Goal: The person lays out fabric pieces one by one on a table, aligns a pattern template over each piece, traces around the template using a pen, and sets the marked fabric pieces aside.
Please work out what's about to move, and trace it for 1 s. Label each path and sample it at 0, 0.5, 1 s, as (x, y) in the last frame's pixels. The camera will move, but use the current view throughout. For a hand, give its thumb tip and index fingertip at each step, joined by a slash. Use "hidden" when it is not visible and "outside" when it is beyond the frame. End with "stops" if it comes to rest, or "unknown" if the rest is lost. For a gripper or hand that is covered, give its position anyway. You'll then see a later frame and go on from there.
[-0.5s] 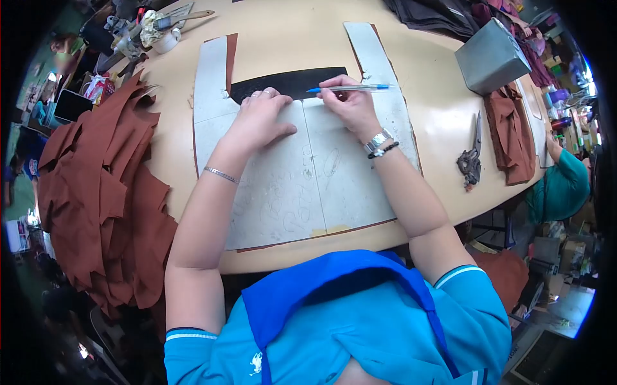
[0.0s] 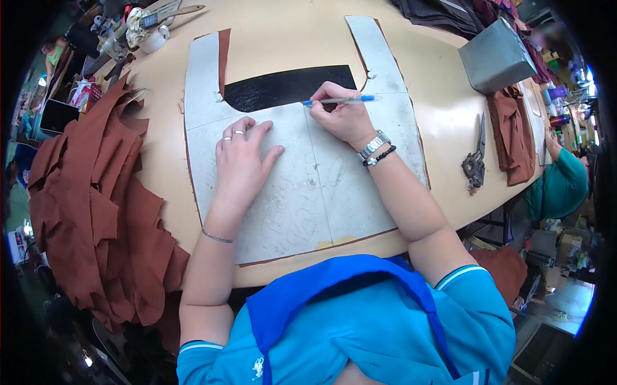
clear ballpoint pen with blue ends: (340, 100) (302, 82) (249, 84)
left hand: (278, 150)/(266, 127) (278, 150)/(243, 117) (279, 149)/(239, 116)
right hand: (315, 104)/(317, 104) (276, 87)/(273, 85) (228, 96)/(232, 94)

